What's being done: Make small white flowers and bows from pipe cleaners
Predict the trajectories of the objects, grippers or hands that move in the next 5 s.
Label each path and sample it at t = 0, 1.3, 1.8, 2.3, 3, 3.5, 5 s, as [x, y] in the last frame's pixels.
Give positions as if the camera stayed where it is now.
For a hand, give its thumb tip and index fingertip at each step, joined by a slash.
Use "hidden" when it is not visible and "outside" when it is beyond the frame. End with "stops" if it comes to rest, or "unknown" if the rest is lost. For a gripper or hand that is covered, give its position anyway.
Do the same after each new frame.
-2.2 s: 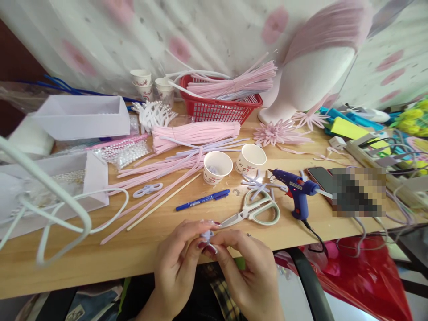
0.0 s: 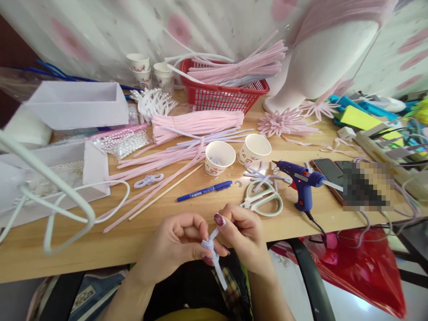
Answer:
knotted pale lavender-white pipe cleaner: [211, 246] [191, 210] [204, 209] [214, 233] [200, 221] [200, 221] [196, 217]
left hand: [223, 251]/[203, 242] [182, 195]/[188, 201] [197, 201]/[203, 205] [209, 227]/[205, 247] [192, 211]/[197, 225] [193, 201]/[197, 217] [187, 205]/[195, 213]
right hand: [216, 215]/[227, 238] [222, 214]/[222, 242] [216, 202]/[222, 231] [212, 212]/[222, 242] [222, 206]/[212, 239] [213, 250]/[211, 257] [212, 230]/[206, 243]

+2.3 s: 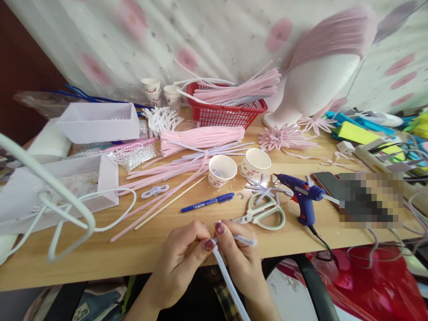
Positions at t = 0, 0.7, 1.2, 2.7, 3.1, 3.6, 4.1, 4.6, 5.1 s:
knotted pale lavender-white pipe cleaner: [217, 244] [203, 232] [204, 232] [199, 227] [206, 234] [205, 232] [193, 229] [198, 233] [193, 228]
left hand: [212, 238]/[208, 258] [195, 221]/[200, 236] [197, 212]/[200, 228] [191, 216]/[199, 224] [194, 227]/[204, 232] [195, 225]/[203, 226] [195, 220]/[194, 228] [194, 217]/[192, 233] [190, 218]/[189, 221]
right hand: [215, 223]/[224, 254] [225, 217]/[214, 251] [216, 260]/[213, 269] [215, 241]/[208, 255] [209, 241]/[201, 232] [212, 236]/[206, 249] [203, 243]/[194, 265] [201, 256]/[195, 273] [252, 237]/[239, 257]

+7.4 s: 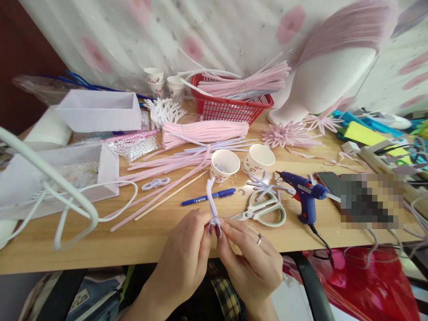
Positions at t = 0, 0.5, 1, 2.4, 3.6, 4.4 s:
knotted pale lavender-white pipe cleaner: [215, 217] [213, 221] [218, 224] [208, 223] [219, 216] [218, 226]
left hand: [205, 226]/[217, 228] [208, 225]/[210, 242] [211, 231]/[217, 224] [194, 227]/[209, 233] [206, 223]/[216, 218] [204, 228]/[213, 241]
right hand: [225, 230]/[216, 230] [223, 226]/[213, 224] [227, 226]/[216, 228] [215, 233]/[205, 235] [223, 228]/[220, 243] [220, 230]/[207, 216]

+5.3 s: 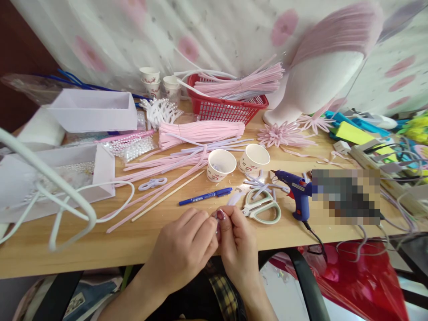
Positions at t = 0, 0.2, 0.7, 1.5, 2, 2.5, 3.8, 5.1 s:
knotted pale lavender-white pipe cleaner: [219, 220] [218, 223] [220, 224] [210, 218] [211, 217] [212, 217] [215, 217] [210, 232]
left hand: [211, 224]/[214, 237] [209, 225]/[215, 243] [213, 220]/[211, 242] [204, 207]/[201, 235] [209, 209]/[201, 237] [210, 209]/[200, 234] [208, 219]/[208, 221] [210, 242]/[205, 247]
right hand: [220, 214]/[214, 225] [223, 216]/[216, 227] [224, 215]/[215, 227] [215, 226]/[211, 216] [214, 224]/[213, 216] [214, 224]/[216, 218] [217, 223]/[213, 205] [209, 243]/[209, 213]

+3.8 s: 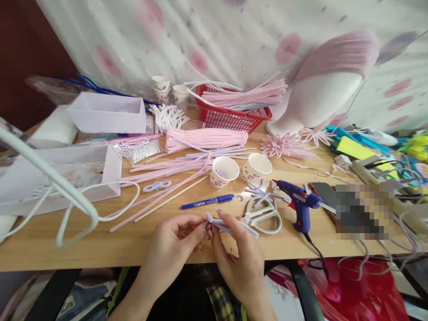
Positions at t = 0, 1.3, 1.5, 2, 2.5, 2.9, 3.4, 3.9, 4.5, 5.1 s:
knotted pale lavender-white pipe cleaner: [217, 223] [212, 237] [210, 236] [220, 219] [217, 226] [222, 232] [217, 224] [218, 229] [213, 235] [210, 245]
left hand: [210, 224]/[210, 226] [212, 247]/[206, 252] [210, 247]/[203, 253] [208, 224]/[197, 247] [216, 220]/[212, 236] [222, 228]/[217, 247] [215, 220]/[213, 236] [214, 225]/[214, 242] [215, 238]/[210, 229] [209, 248]/[205, 253]
right hand: [219, 228]/[216, 210] [210, 248]/[211, 218] [211, 247]/[210, 220] [220, 229]/[224, 212] [218, 235]/[220, 216] [220, 236]/[221, 221] [231, 233]/[228, 241] [229, 237]/[223, 242] [228, 228]/[225, 241] [222, 227]/[217, 246]

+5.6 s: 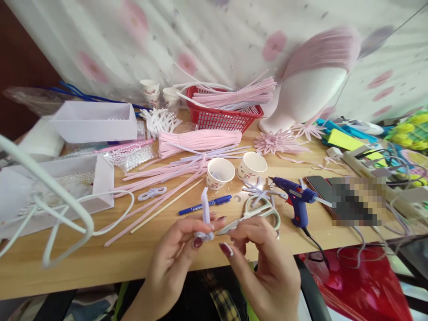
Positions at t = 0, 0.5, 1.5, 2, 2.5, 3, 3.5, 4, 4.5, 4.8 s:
knotted pale lavender-white pipe cleaner: [207, 229] [211, 232] [209, 225] [210, 223] [209, 232] [214, 234] [213, 232] [211, 233] [212, 222] [216, 232]
left hand: [202, 234]/[207, 232] [207, 237]/[215, 222] [207, 222]/[214, 217] [209, 221]/[214, 215] [205, 232]/[213, 233] [209, 232]/[215, 238] [205, 230]/[207, 243] [204, 229]/[202, 237] [208, 230]/[218, 220] [215, 230]/[220, 227]
right hand: [227, 239]/[231, 242] [219, 232]/[218, 244] [215, 232]/[210, 235] [213, 232]/[209, 231] [215, 230]/[213, 238] [215, 231]/[215, 241] [213, 231]/[214, 241] [215, 227]/[215, 238] [218, 225]/[215, 226] [224, 231]/[219, 236]

